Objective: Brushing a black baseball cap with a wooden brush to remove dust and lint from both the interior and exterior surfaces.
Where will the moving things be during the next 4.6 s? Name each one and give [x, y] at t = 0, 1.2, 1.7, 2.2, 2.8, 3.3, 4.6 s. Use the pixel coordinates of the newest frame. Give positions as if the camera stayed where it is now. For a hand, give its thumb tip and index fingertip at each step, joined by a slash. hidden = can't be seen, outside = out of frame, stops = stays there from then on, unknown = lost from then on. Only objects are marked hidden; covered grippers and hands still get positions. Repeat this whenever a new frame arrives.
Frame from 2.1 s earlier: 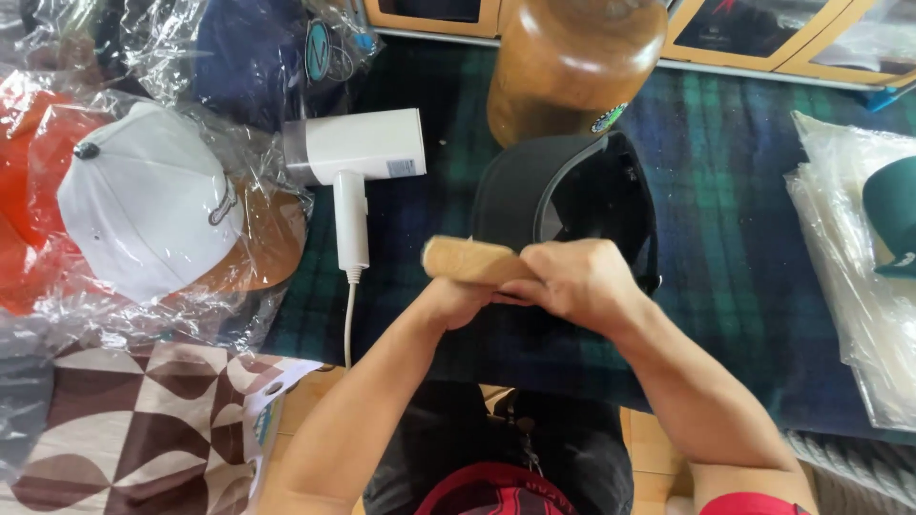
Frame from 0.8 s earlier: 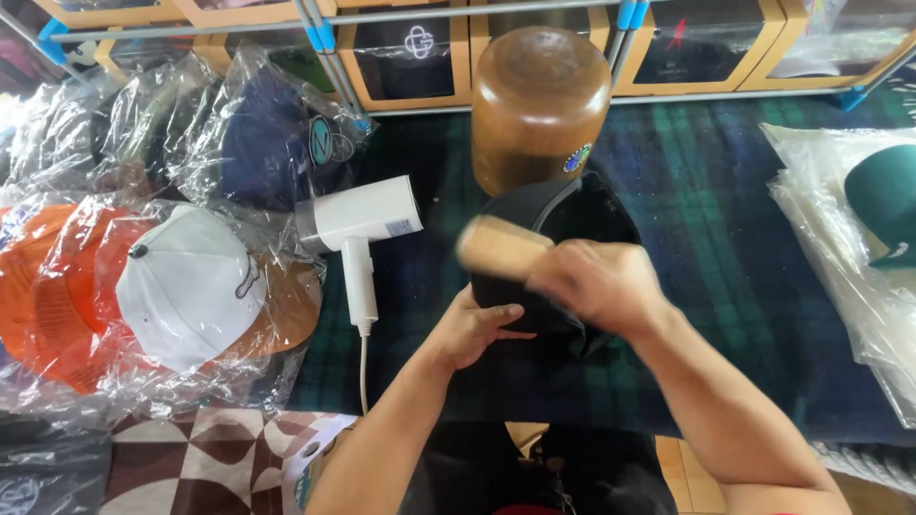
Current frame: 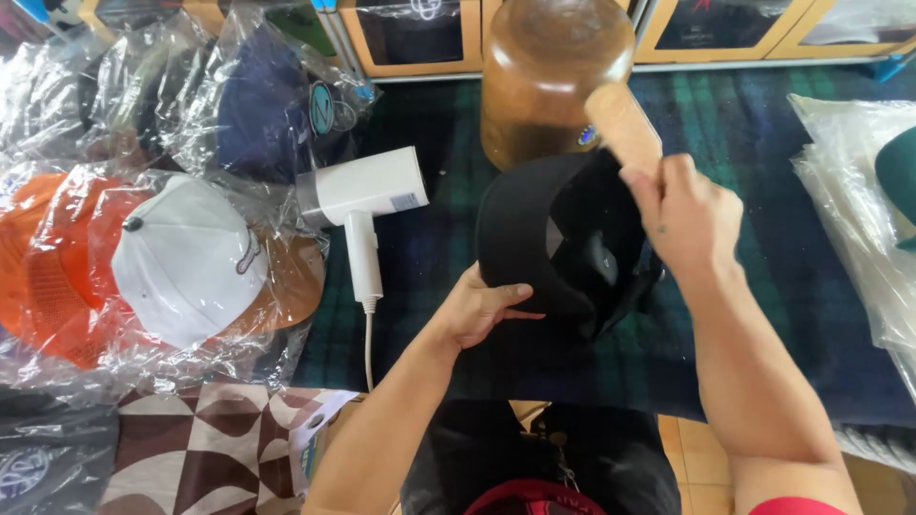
black baseball cap: [565, 240] [573, 211] [581, 213] [541, 205] [546, 223] [525, 222] [523, 217]
wooden brush: [627, 132] [488, 260] [474, 247] [621, 154] [628, 156] [517, 126] [637, 225]
left hand: [527, 289]/[521, 254] [525, 286]/[522, 260] [530, 293]/[525, 269] [516, 274]/[509, 241] [505, 289]/[495, 259] [531, 267]/[536, 255] [533, 273]/[529, 266]
right hand: [619, 178]/[653, 189] [521, 270]/[552, 263] [502, 272]/[539, 269] [614, 227]/[667, 216] [646, 202]/[673, 198] [562, 163]/[606, 159] [650, 264]/[673, 269]

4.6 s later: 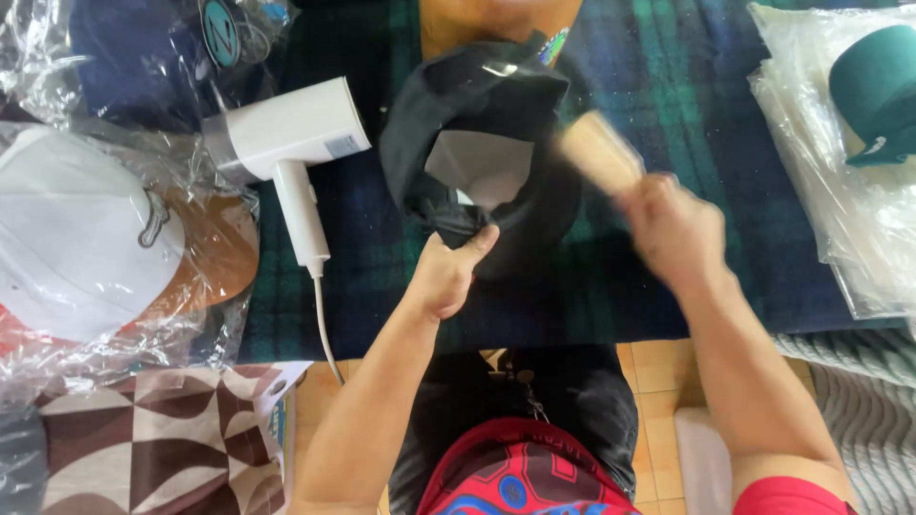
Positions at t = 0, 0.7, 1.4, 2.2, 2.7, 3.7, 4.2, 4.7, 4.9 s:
black baseball cap: [484, 154] [493, 151] [498, 173] [510, 176] [513, 161] [516, 174] [514, 161] [520, 180] [518, 175]
wooden brush: [605, 157] [532, 258] [521, 211] [560, 174] [504, 198] [563, 168] [537, 160] [575, 153] [507, 207]
left hand: [498, 218]/[493, 210] [496, 227]/[486, 211] [469, 235]/[389, 177] [467, 212]/[457, 222] [438, 167]/[435, 110] [433, 179]/[439, 120] [467, 186]/[437, 109] [455, 207]/[438, 111] [457, 212]/[439, 120]
right hand: [619, 200]/[642, 204] [571, 267]/[586, 259] [561, 244]/[550, 223] [596, 221]/[585, 184] [552, 234]/[539, 205] [593, 211]/[571, 184] [575, 199]/[564, 172] [599, 196]/[585, 164] [551, 230]/[509, 199]

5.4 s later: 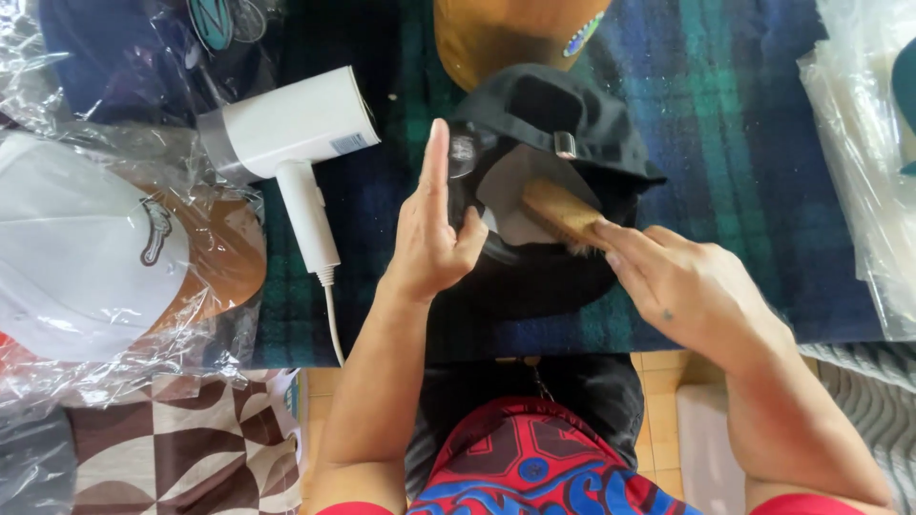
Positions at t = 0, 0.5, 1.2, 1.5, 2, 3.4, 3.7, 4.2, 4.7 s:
black baseball cap: [547, 186] [558, 181] [549, 188] [532, 207] [539, 224] [559, 213] [546, 223] [519, 192] [515, 198]
wooden brush: [567, 215] [551, 225] [546, 201] [619, 202] [569, 194] [614, 187] [537, 226] [599, 178] [610, 179]
left hand: [474, 208]/[437, 136] [497, 136]/[506, 123] [502, 265]/[442, 221] [492, 274]/[472, 235] [484, 286]/[461, 233] [484, 292]/[465, 232] [459, 245]/[473, 198] [453, 247]/[432, 217] [442, 247]/[433, 230]
right hand: [618, 264]/[597, 228] [613, 269]/[588, 232] [589, 256]/[570, 228] [643, 242]/[631, 209] [592, 234]/[579, 224] [645, 232]/[638, 212] [583, 255]/[579, 237] [626, 225]/[628, 201] [619, 245]/[615, 216]

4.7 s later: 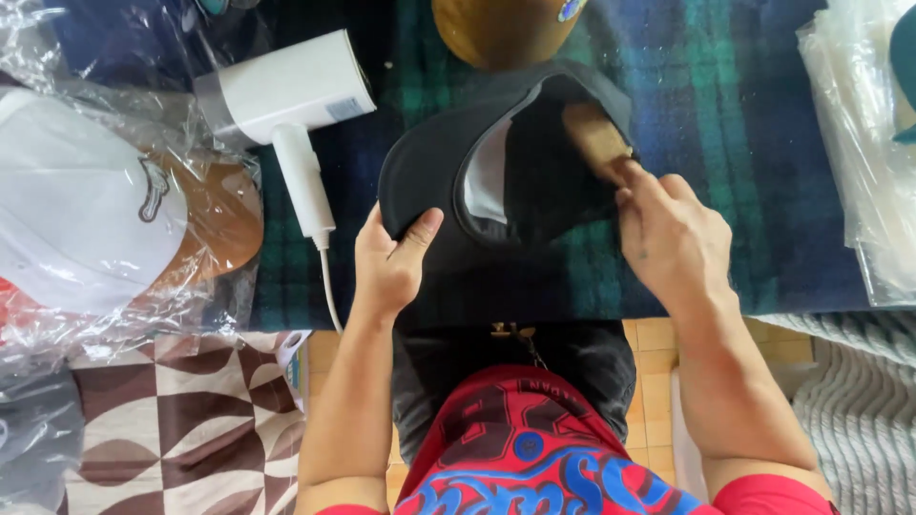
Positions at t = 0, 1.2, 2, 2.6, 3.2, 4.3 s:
black baseball cap: [504, 160] [497, 161] [507, 161] [502, 169] [500, 168] [502, 182]
wooden brush: [600, 143] [541, 166] [508, 245] [584, 141] [544, 161] [579, 161]
left hand: [433, 209]/[424, 192] [433, 204]/[426, 198] [436, 205]/[424, 213] [436, 213]/[427, 209] [430, 220]/[422, 211] [433, 231]/[420, 229]
right hand: [608, 209]/[604, 180] [569, 229]/[554, 209] [565, 280]/[550, 256] [595, 207]/[586, 177] [579, 212]/[566, 187] [596, 233]/[584, 203]

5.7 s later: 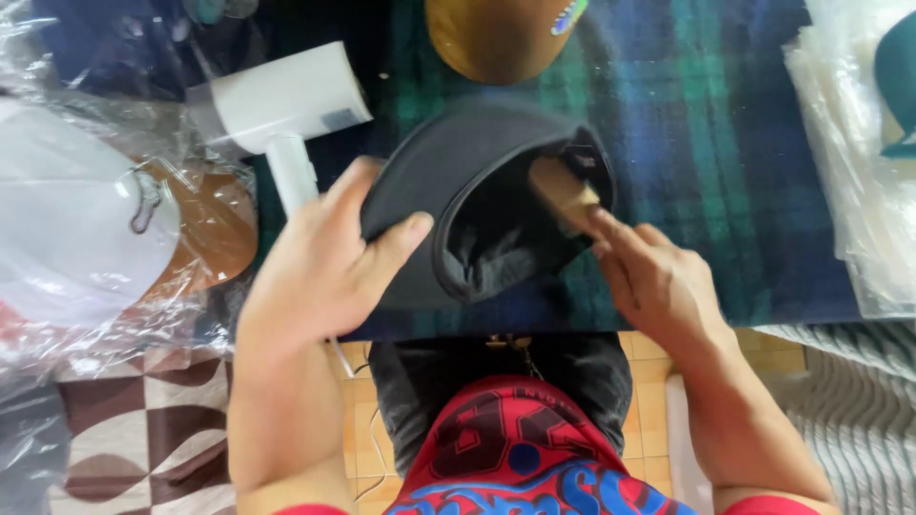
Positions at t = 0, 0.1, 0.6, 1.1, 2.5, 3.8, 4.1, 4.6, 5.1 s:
black baseball cap: [490, 200] [500, 135] [541, 133] [539, 118] [571, 139] [557, 146] [543, 150] [544, 136] [542, 155]
wooden brush: [567, 196] [547, 214] [563, 156] [565, 228] [547, 204] [549, 171] [553, 204] [578, 191] [517, 262]
left hand: [417, 208]/[393, 180] [447, 128]/[412, 97] [512, 129]/[506, 68] [517, 68]/[528, 33] [546, 96]/[561, 43] [535, 97]/[552, 40] [515, 86]/[521, 31] [516, 89]/[524, 31] [513, 94]/[517, 38]
right hand: [600, 253]/[592, 213] [591, 267]/[581, 226] [583, 221]/[574, 184] [623, 281]/[611, 239] [604, 246]/[582, 209] [576, 227]/[567, 194] [611, 257]/[593, 231] [619, 258]/[609, 222] [573, 282]/[546, 249]

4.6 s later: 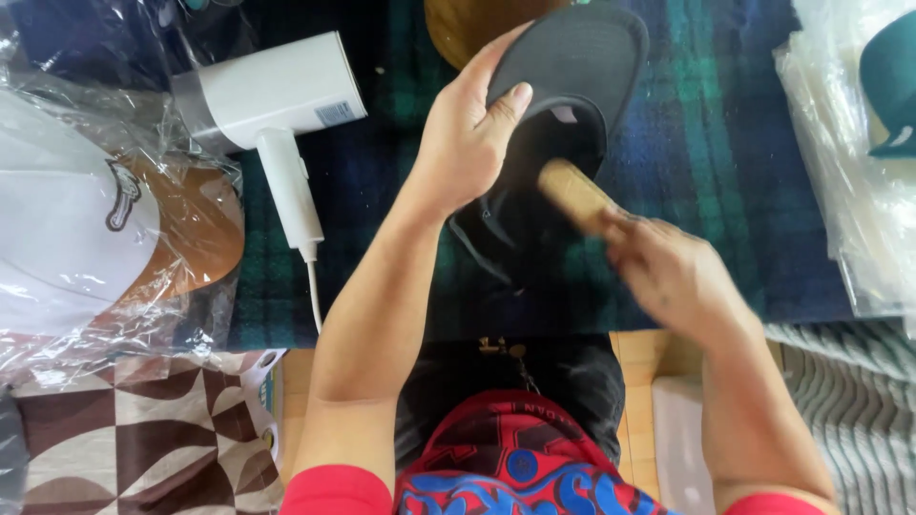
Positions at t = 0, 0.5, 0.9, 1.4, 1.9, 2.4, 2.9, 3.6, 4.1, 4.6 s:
black baseball cap: [551, 140] [547, 160] [547, 147] [544, 166] [565, 173] [556, 169] [570, 149] [567, 164] [570, 154] [570, 164]
wooden brush: [578, 197] [519, 269] [505, 278] [556, 171] [591, 235] [525, 305] [589, 247] [569, 202] [586, 194] [544, 312]
left hand: [524, 92]/[532, 34] [520, 98]/[523, 42] [515, 91]/[517, 38] [520, 93]/[520, 46] [527, 100]/[543, 38] [527, 118]/[537, 56] [521, 82]/[523, 8] [545, 123]/[557, 51] stops
right hand: [621, 265]/[609, 229] [577, 289]/[548, 256] [565, 282]/[537, 253] [583, 228]/[574, 196] [641, 292]/[626, 245] [585, 323]/[557, 291] [633, 299]/[614, 258] [626, 252]/[609, 220] [637, 263]/[609, 218] [610, 329]/[582, 298]

